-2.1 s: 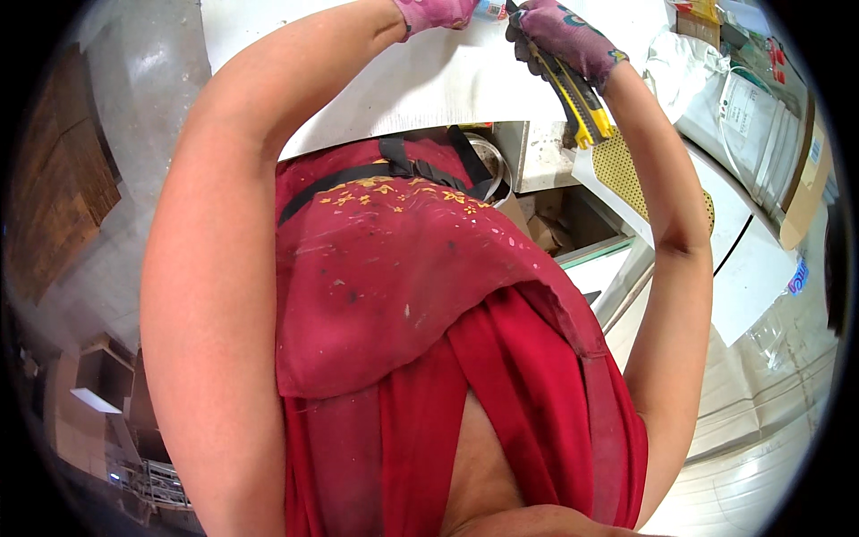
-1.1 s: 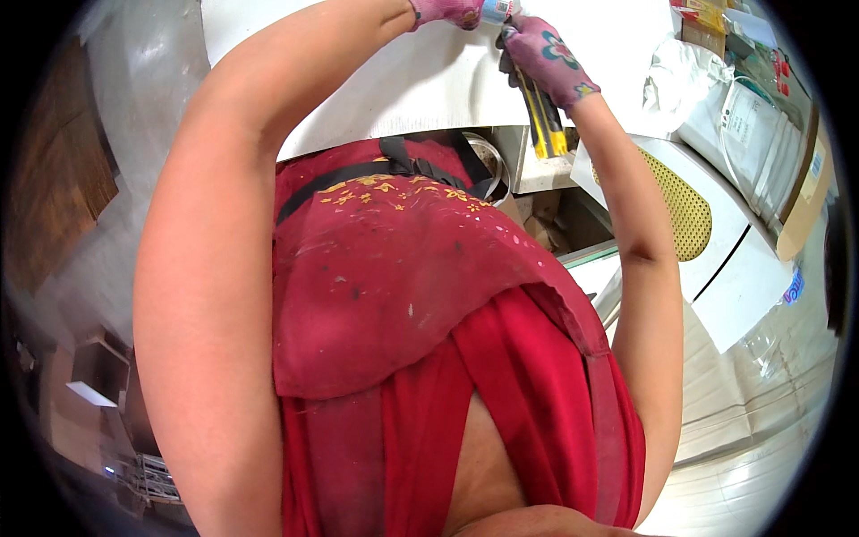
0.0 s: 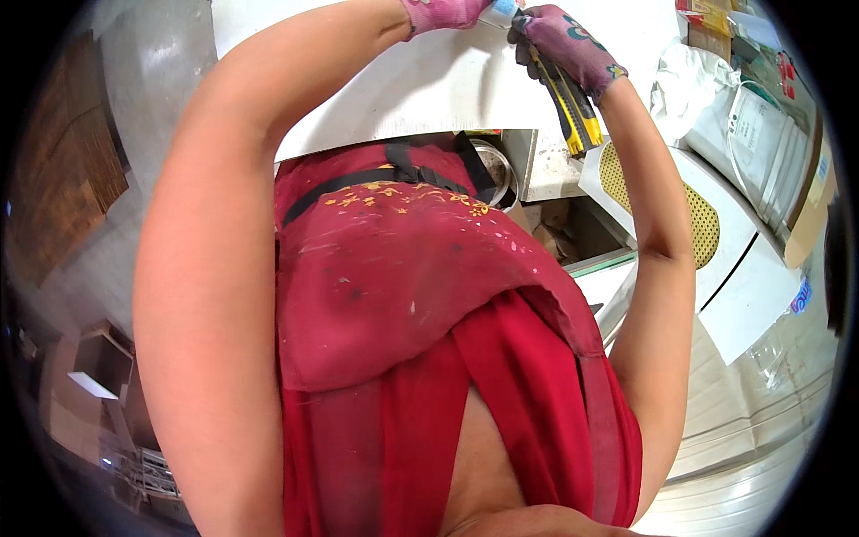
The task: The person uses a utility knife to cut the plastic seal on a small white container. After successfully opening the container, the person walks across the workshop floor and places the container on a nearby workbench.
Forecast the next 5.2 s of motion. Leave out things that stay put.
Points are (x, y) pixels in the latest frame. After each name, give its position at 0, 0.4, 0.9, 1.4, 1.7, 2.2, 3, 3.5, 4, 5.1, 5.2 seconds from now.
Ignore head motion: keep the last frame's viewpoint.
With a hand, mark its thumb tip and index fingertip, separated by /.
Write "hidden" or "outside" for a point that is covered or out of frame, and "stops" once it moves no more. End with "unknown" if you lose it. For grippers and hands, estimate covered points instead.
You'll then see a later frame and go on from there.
yellow and black utility knives: (560, 89) (565, 96) (539, 99) (532, 103) (569, 86) (587, 70) (563, 91) (552, 96) (539, 98) (580, 77) (580, 80)
left hand: outside (481, 3)/outside (469, 14)/outside (467, 15)/outside (474, 3)/outside (460, 2)/outside (463, 3)/outside (463, 7)/outside (462, 11)/outside outside outside
right hand: (520, 25)/(513, 41) (530, 39)/(519, 47) (515, 41)/(507, 52) (514, 40)/(506, 51) (520, 25)/(510, 41) (539, 17)/(531, 30) (536, 36)/(522, 43) (525, 33)/(516, 45) (519, 40)/(510, 52) (533, 20)/(523, 33) (538, 26)/(526, 37)

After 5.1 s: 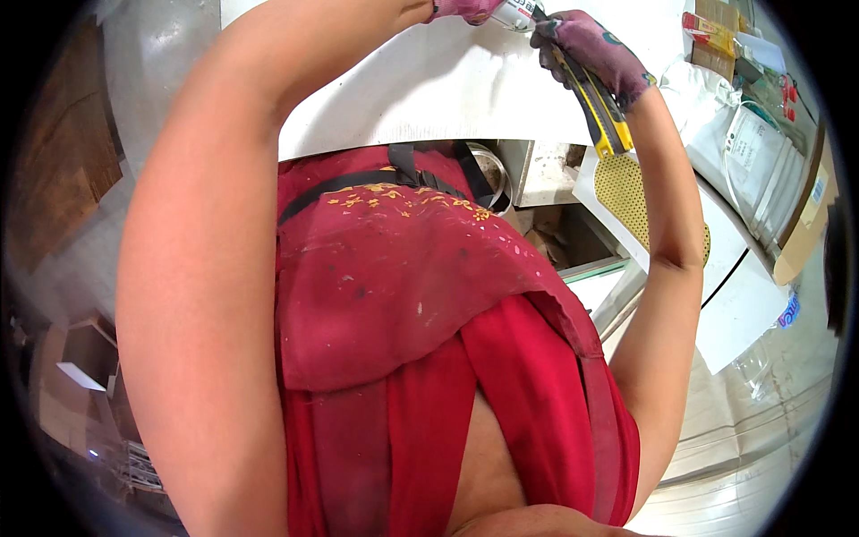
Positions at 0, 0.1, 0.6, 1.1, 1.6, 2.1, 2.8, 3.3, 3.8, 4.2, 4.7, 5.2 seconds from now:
small white plastic container with blue and yellow label: (514, 13) (513, 15) (513, 15) (507, 17) (506, 18) (495, 18) (485, 6) (478, 9) (443, 8) (461, 63) (466, 68) (457, 85)
yellow and black utility knives: (587, 91) (587, 94) (563, 101) (548, 100) (538, 117) (520, 96) (524, 112) (536, 114) (560, 136) (548, 99) (551, 116) (540, 134)
white plastic container top with green mark: hidden hidden hidden hidden hidden hidden (518, 18) (515, 16) outside (531, 44) (545, 63) (545, 63)
left hand: (474, 2)/outside (473, 3)/outside (471, 8)/outside (474, 8)/outside (481, 5)/outside (473, 8)/outside (463, 24)/outside (458, 28)/outside (447, 20)/outside (440, 71)/(465, 49) (450, 96)/(483, 26) (434, 124)/(474, 66)
right hand: (546, 32)/(534, 44) (550, 38)/(538, 47) (533, 38)/(521, 49) (524, 44)/(509, 55) (521, 52)/(511, 64) (515, 51)/(509, 64) (517, 52)/(518, 55) (525, 49)/(516, 57) (570, 74)/(550, 70) (546, 46)/(533, 21) (574, 47)/(541, 38) (564, 51)/(540, 59)

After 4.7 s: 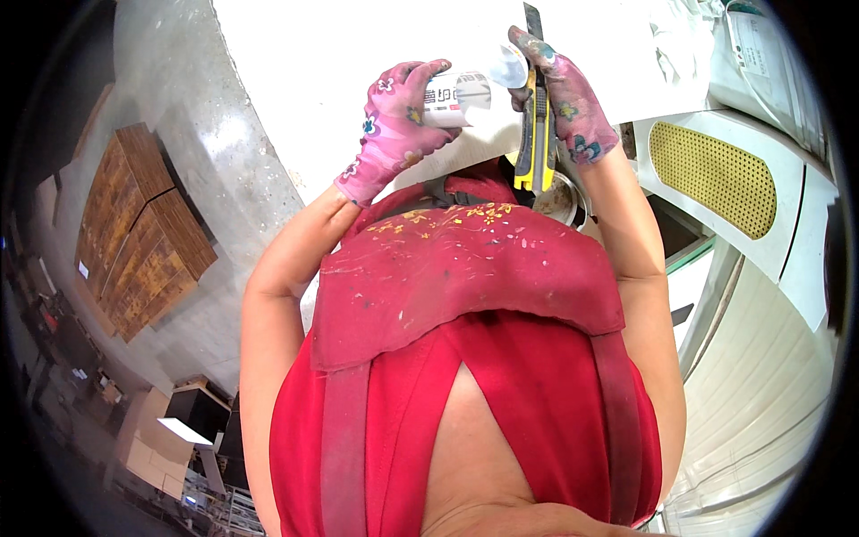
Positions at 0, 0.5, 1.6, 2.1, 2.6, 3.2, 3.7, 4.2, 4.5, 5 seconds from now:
small white plastic container with blue and yellow label: (452, 101) (446, 119) (417, 83) (413, 71) (421, 72) (415, 76) (411, 77) (416, 82) (415, 78) (392, 92)
yellow and black utility knives: (537, 110) (536, 131) (534, 102) (508, 138) (475, 76) (461, 77) (451, 78) (464, 83) (468, 87) (486, 96)
white plastic container top with green mark: (507, 67) (509, 67) (497, 60) (458, 43) (462, 50) (458, 55) (453, 56) (460, 53) (456, 55) (442, 65)
left hand: (453, 129)/(446, 61) (435, 157)/(458, 97) (437, 112)/(412, 50) (415, 93)/(393, 48) (410, 95)/(413, 47) (411, 95)/(408, 48) (408, 96)/(409, 51) (408, 100)/(413, 55) (410, 96)/(409, 52) (402, 118)/(376, 64)
right hand: (516, 40)/(497, 47) (519, 47)/(502, 66) (528, 44)/(504, 57) (503, 115)/(486, 115) (480, 87)/(477, 73) (477, 91)/(477, 88) (473, 96)/(473, 85) (476, 97)/(475, 91) (480, 106)/(481, 98) (493, 111)/(496, 110)

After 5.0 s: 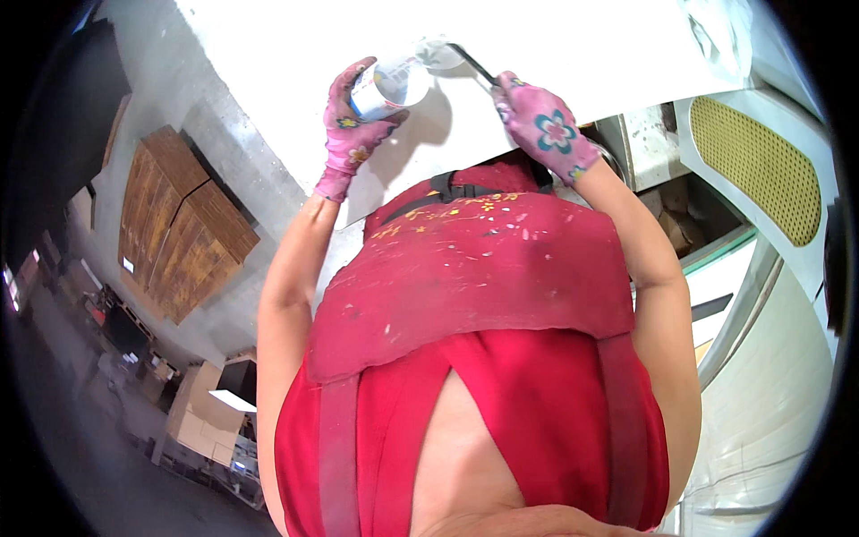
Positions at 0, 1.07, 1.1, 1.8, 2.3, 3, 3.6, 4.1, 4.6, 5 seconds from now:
small white plastic container with blue and yellow label: (389, 89) (320, 105) (320, 106) (389, 107) (382, 74) (355, 77) (411, 77) (416, 94) (367, 72) (362, 77)
yellow and black utility knives: (493, 82) (559, 56) (552, 54) (471, 77) (473, 120) (558, 87) (486, 85) (494, 85) (550, 111) (611, 118)
thin plastic strip: hidden hidden hidden hidden hidden hidden (466, 37) (467, 56) (476, 55) (483, 55)
left hand: (403, 114)/(367, 62) (349, 129)/(313, 82) (350, 131)/(314, 81) (414, 143)/(381, 77) (403, 97)/(357, 55) (394, 108)/(354, 58) (445, 123)/(379, 40) (452, 130)/(409, 58) (422, 102)/(369, 47) (401, 88)/(357, 50)
right hand: (500, 99)/(506, 96) (510, 45)/(514, 39) (507, 47)/(512, 37) (417, 75)/(419, 71) (428, 112)/(429, 118) (522, 89)/(525, 73) (450, 60)/(439, 45) (466, 49)/(443, 52) (572, 62)/(519, 76) (601, 75)/(598, 63)

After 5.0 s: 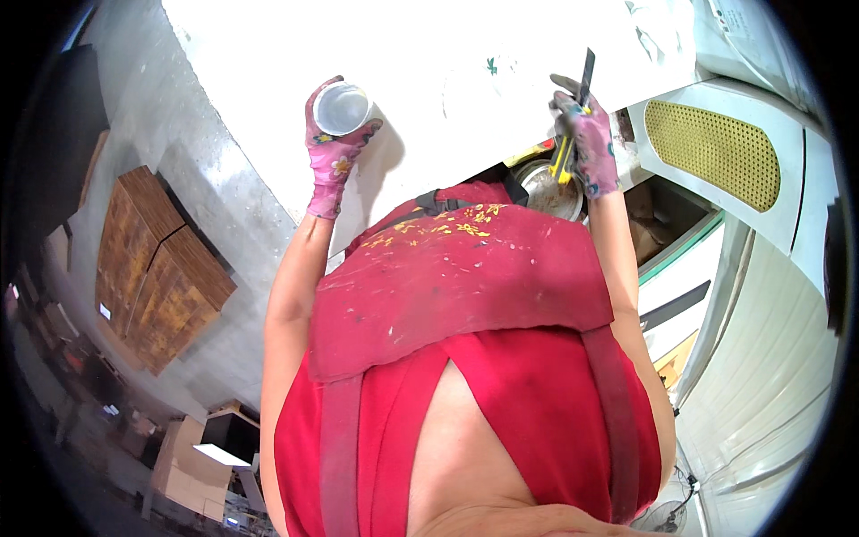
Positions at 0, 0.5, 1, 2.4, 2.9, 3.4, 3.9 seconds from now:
small white plastic container with blue and yellow label: (342, 109) (336, 123) (339, 116) (271, 35) (226, 20) (250, 8) outside
yellow and black utility knives: (570, 129) (560, 142) (556, 138) (524, 151) (523, 153) (518, 134) (544, 104)
left hand: (378, 118)/(337, 83) (370, 127)/(333, 97) (377, 121)/(340, 91) (288, 48)/(276, 17) (178, 65)/outside (264, 19)/outside (373, 33)/outside
right hand: (559, 90)/(555, 81) (538, 120)/(524, 118) (529, 133)/(517, 116) (527, 160)/(511, 144) (533, 181)/(514, 138) (512, 161)/(506, 131) (543, 127)/(534, 110)

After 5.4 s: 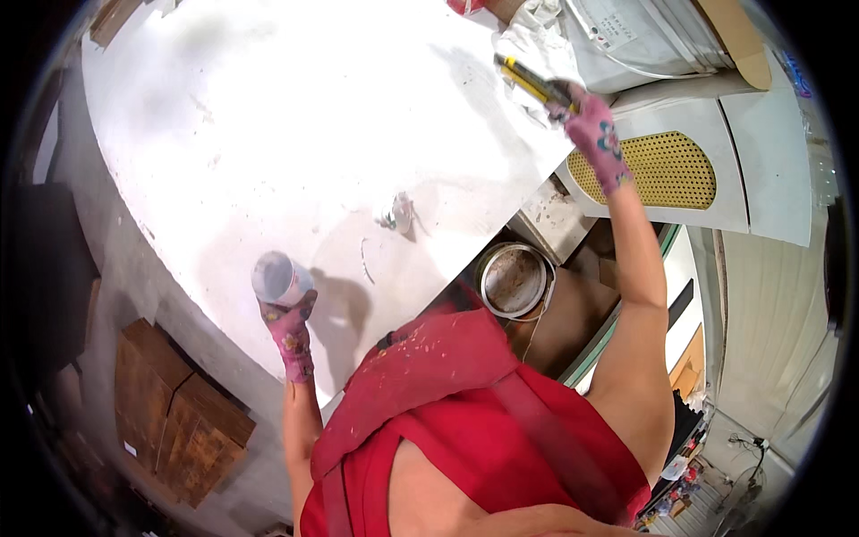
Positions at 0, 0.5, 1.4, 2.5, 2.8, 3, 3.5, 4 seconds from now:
small white plastic container with blue and yellow label: (281, 279) (281, 289) (276, 280) (271, 311) (248, 323) (217, 355) (174, 418) (144, 444)
yellow and black utility knives: (537, 86) outside outside outside outside hidden hidden hidden
white plastic container top with green mark: (397, 216) (397, 216) (397, 216) (397, 216) (373, 198) (340, 181) (321, 177) (451, 291)
left hand: (311, 295)/(275, 267) (307, 294)/(273, 282) (309, 281)/(276, 271) (299, 322)/(268, 305) (271, 324)/(243, 311) (237, 360)/(215, 348) (192, 420)/(173, 403) (171, 450)/(131, 418)
right hand: (549, 102)/(551, 83) outside outside (387, 236)/(379, 165) (373, 219)/(357, 163) (337, 220)/(341, 154) (315, 191)/(371, 127) (519, 237)/(520, 204)

